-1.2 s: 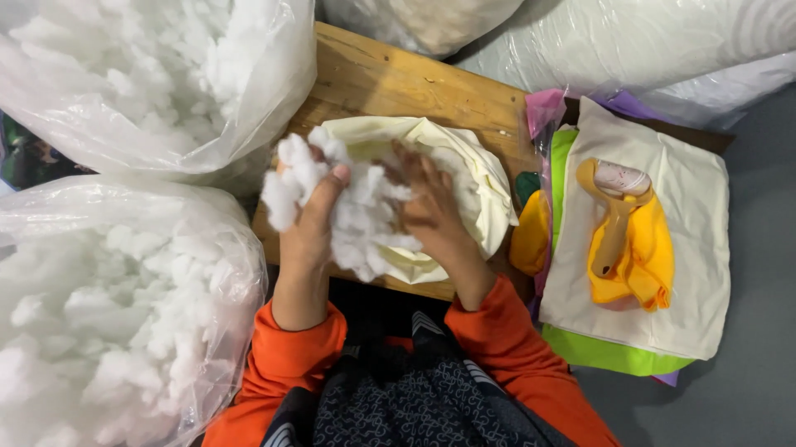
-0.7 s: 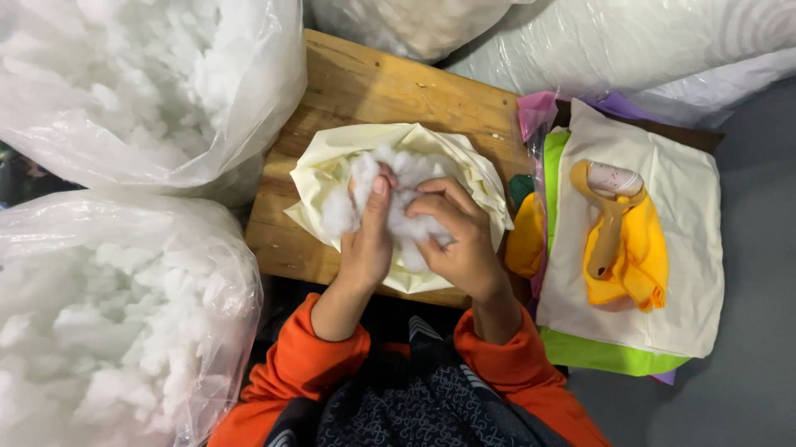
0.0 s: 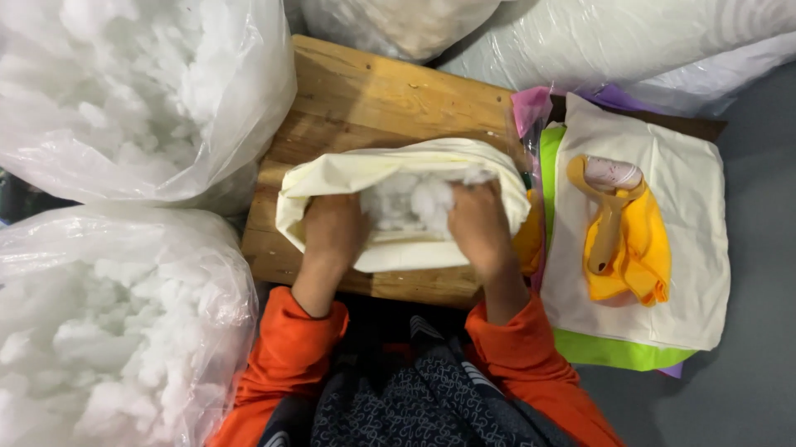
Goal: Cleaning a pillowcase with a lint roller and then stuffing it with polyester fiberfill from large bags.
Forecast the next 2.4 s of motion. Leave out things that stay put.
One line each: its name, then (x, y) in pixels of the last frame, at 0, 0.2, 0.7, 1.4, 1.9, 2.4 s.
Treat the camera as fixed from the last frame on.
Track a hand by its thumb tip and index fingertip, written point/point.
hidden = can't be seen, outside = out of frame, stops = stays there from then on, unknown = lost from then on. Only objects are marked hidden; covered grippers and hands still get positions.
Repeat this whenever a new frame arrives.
cream pillowcase: (403, 205) (400, 212) (400, 208) (419, 210) stops
clump of white fiberfill: (408, 205) (416, 216) (407, 198) (423, 211) stops
left hand: (369, 230)/(360, 212) (383, 242)/(382, 201) (426, 212)/(433, 176) (357, 188)/(354, 180) (349, 189)/(347, 180) (318, 192)/(298, 163)
right hand: (450, 210)/(444, 198) (459, 214)/(438, 188) (425, 215)/(423, 175) (494, 206)/(482, 198) (519, 194)/(509, 201) (539, 210)/(551, 212)

